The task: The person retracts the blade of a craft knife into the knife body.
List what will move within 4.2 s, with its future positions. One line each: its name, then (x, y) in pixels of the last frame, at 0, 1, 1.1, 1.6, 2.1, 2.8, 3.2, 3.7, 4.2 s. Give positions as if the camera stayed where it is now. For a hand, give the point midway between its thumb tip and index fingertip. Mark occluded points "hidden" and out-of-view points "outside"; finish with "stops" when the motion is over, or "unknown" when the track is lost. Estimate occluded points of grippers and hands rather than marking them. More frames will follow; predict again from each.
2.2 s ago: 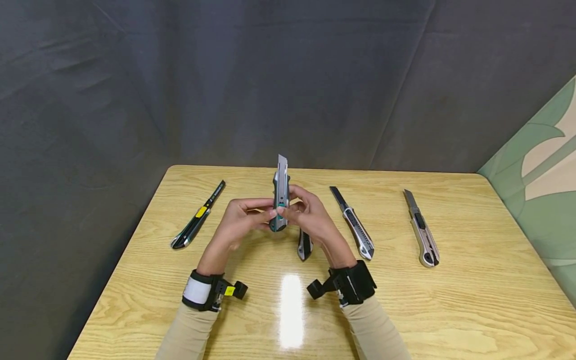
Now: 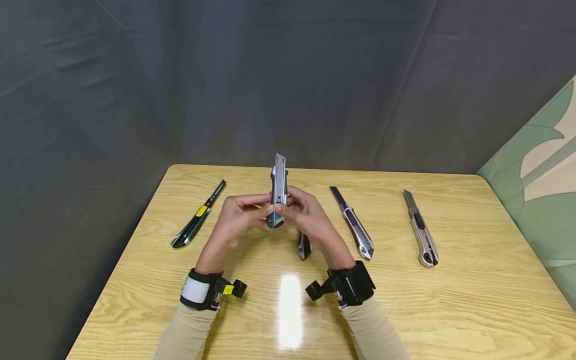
gray and teal craft knife: (279, 194) (277, 195) (277, 195) (273, 197) (273, 198) (271, 207) (268, 214) (266, 222) (265, 227)
left hand: (278, 201) (278, 203) (278, 202) (275, 204) (274, 206) (273, 216) (269, 223) (267, 231) (267, 235)
right hand: (279, 200) (279, 204) (278, 204) (276, 206) (277, 206) (279, 208) (279, 213) (276, 223) (273, 236)

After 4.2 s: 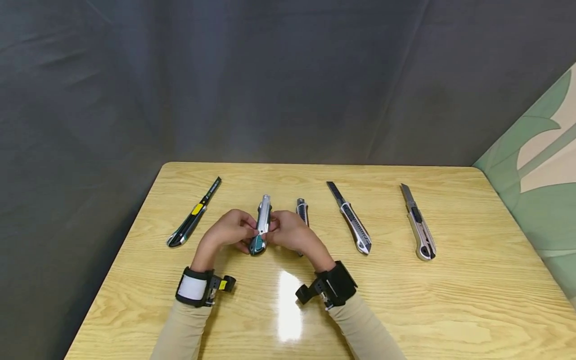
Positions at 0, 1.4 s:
gray and teal craft knife: (262, 225) (256, 236)
left hand: (264, 232) (217, 211)
right hand: (270, 234) (260, 211)

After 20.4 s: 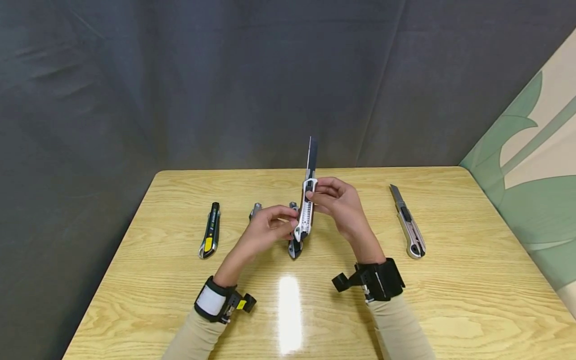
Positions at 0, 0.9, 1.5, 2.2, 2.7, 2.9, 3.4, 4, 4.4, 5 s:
silver and black craft knife with dark blade: (307, 200) (303, 202) (303, 205) (302, 206) (301, 206) (301, 206) (300, 206) stops
right hand: (318, 189) (312, 191) (307, 193) (306, 195) (303, 196) (303, 197) (302, 198) (299, 198) (299, 203) (298, 206)

